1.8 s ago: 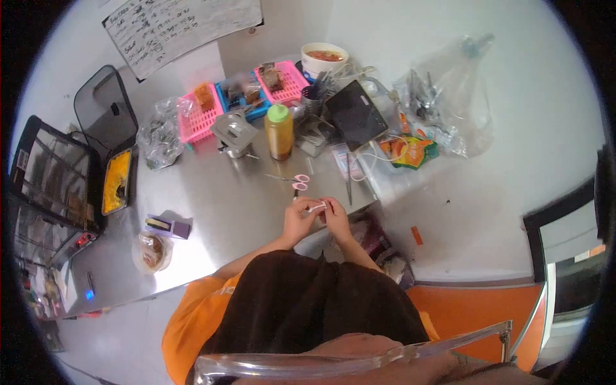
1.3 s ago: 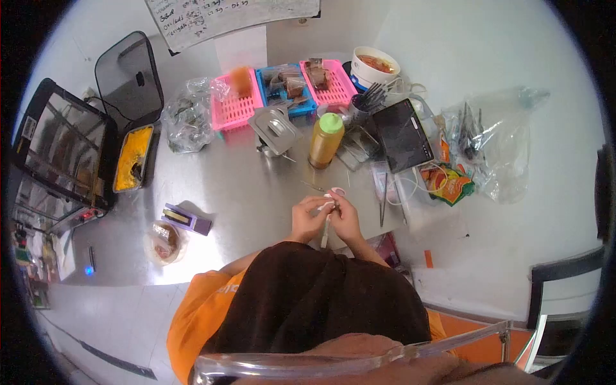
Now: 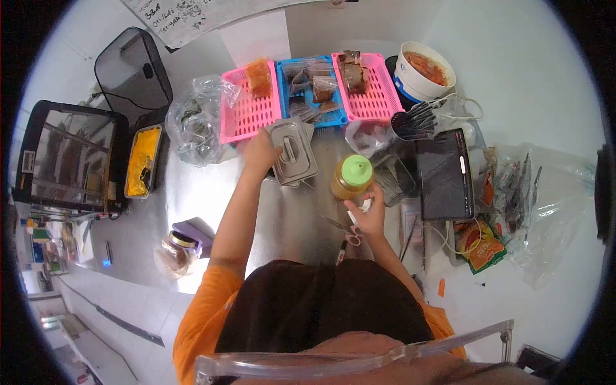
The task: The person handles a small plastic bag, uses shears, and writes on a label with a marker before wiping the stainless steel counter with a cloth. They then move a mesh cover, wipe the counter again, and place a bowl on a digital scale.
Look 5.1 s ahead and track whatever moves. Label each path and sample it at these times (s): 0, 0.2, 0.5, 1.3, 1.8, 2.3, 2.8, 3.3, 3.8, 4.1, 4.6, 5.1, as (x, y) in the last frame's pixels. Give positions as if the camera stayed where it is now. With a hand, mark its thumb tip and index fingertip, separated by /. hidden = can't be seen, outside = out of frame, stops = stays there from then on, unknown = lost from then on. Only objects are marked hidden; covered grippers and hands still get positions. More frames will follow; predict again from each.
squeeze bottle with green cap: (351, 178) (352, 178) (347, 169) (337, 140) stops
crumpled white tissue: (365, 205) (360, 202) (345, 201) hidden hidden (406, 201) hidden hidden hidden hidden hidden hidden
clear plastic tub: (393, 180) (393, 180) (393, 180) (377, 175) (375, 169) (371, 175) stops
thin black wrapped utensil: (408, 239) (408, 239) (408, 239) (408, 239) (408, 239) hidden hidden hidden (409, 231) (407, 241) (428, 126) hidden
small clear plastic bag: hidden hidden hidden hidden hidden (374, 211) (374, 211) (374, 211) (374, 211) (394, 213) stops
left hand: (279, 148)/(265, 134) (304, 155)/(270, 136) (306, 169)/(273, 130) (303, 166)/(272, 132) (310, 160)/(278, 129) (288, 157)/(266, 138) (268, 205)/(257, 190) (315, 242)/(313, 230) (378, 233)/(379, 209) (387, 224)/(386, 209) (368, 246)/(371, 232) (338, 255)/(332, 242)
right hand: (347, 204)/(371, 184) (343, 200)/(371, 178) (338, 189)/(362, 172) (364, 192)/(364, 190) (362, 178)/(366, 177) (407, 198)/(408, 187) (405, 219)/(407, 212) (401, 237)/(406, 226) (401, 259)/(411, 252) (403, 263)/(406, 260) (433, 143)/(435, 141) (387, 239)/(387, 231)

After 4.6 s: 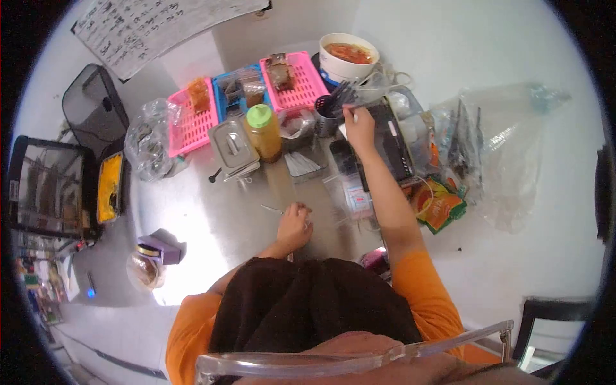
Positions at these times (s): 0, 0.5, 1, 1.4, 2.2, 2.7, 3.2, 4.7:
pink-handled scissors: (275, 211) (275, 211) (290, 218) (312, 229) (327, 188) (333, 169) stops
white marker with black cap: (287, 244) (285, 246) (259, 240) (239, 242) (240, 246) (307, 218) hidden hidden
crumpled white tissue: hidden hidden (297, 224) (337, 216) (346, 232) (353, 214) (376, 241) (229, 266)
left hand: (310, 224)/(310, 210) (286, 240)/(277, 228) (255, 234)/(255, 233) (233, 233)/(241, 232) (239, 244)/(239, 236) (308, 217)/(308, 204) (297, 240)/(300, 231) (174, 275)/(167, 267)
right hand: (345, 109)/(348, 108) (329, 215)/(327, 207) (297, 223)/(300, 216) (325, 218)/(327, 215) (339, 231)/(346, 225) (352, 212)/(359, 200) (378, 249)/(382, 237) (233, 273)/(233, 269)

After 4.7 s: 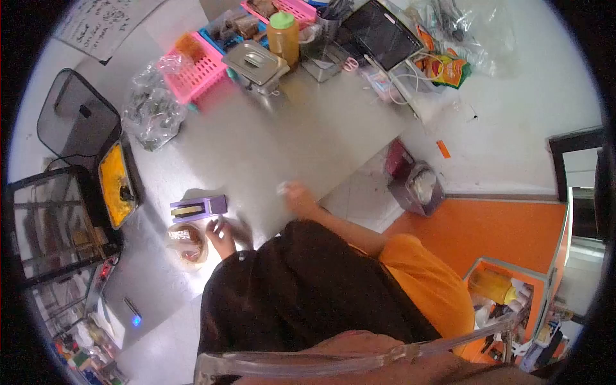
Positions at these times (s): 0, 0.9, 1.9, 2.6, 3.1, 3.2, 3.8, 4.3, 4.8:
crumpled white tissue: (283, 189) hidden (338, 176) (358, 177) (356, 177) (356, 176) (354, 175) (354, 177) (394, 141)
left hand: (226, 225)/(214, 222) (317, 184)/(314, 165) (333, 166)/(338, 154) (336, 163)/(343, 158) (334, 165)/(342, 160) (333, 164)/(342, 160) (330, 163)/(340, 158) (338, 161)/(345, 158) (337, 163)/(344, 159)
right hand: (290, 194)/(288, 190) (340, 175)/(343, 162) (340, 180)/(340, 173) (357, 176)/(358, 168) (356, 176)/(358, 169) (356, 176)/(358, 169) (356, 175)/(357, 167) (355, 175)/(356, 166) (394, 146)/(396, 136)

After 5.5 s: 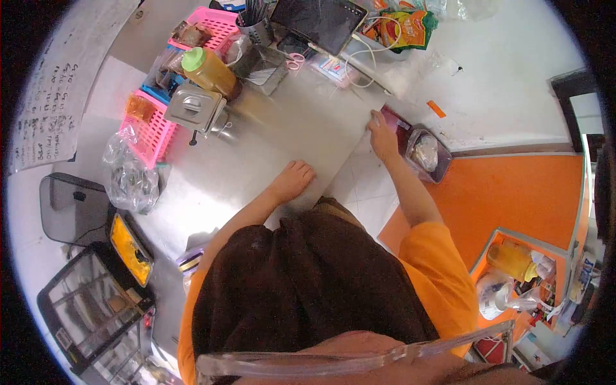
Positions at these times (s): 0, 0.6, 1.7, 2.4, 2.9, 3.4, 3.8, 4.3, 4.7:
left hand: (306, 182)/(313, 175) (305, 183)/(309, 176) (278, 201)/(282, 196) (223, 220)/(222, 218) (230, 242)/(228, 241) (244, 266)/(241, 266) (269, 246)/(266, 246) (290, 251)/(288, 252) (295, 258)/(293, 259)
right hand: (374, 130)/(371, 126) (370, 119)/(370, 117) (371, 118)/(370, 115) (370, 117)/(369, 115) (373, 127)/(368, 120) (376, 132)/(377, 129) (372, 121)/(371, 119) (369, 115)/(369, 113) (365, 116)/(364, 113)

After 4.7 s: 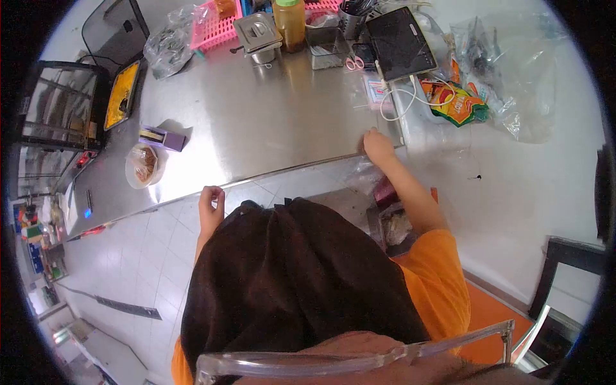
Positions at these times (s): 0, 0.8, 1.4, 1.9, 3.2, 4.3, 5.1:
left hand: (222, 192)/(220, 192) (216, 196)/(214, 196) (216, 201)/(213, 200) (215, 205)/(214, 204) (213, 207)/(211, 206) (216, 207)/(214, 206) (219, 201)/(217, 200)

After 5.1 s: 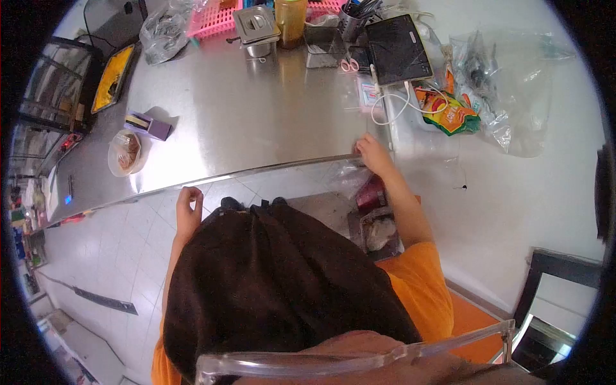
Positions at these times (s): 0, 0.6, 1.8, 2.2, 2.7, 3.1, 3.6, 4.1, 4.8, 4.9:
left hand: (200, 195)/(198, 194) (204, 195)/(202, 193) (228, 188)/(226, 186) (232, 187)/(229, 186) (231, 184)/(227, 183) (264, 179)/(262, 175) (306, 196)/(307, 187) (288, 188)/(288, 187) (268, 187)/(268, 184) (269, 186)/(268, 183)
right hand: (360, 148)/(360, 147) (362, 150)/(359, 146) (359, 161)/(361, 163) (358, 152)/(356, 156) (358, 159)/(358, 158) (354, 166)/(354, 166) (317, 200)/(318, 198) (369, 165)/(372, 154) (375, 151)/(376, 148) (374, 152)/(376, 148)

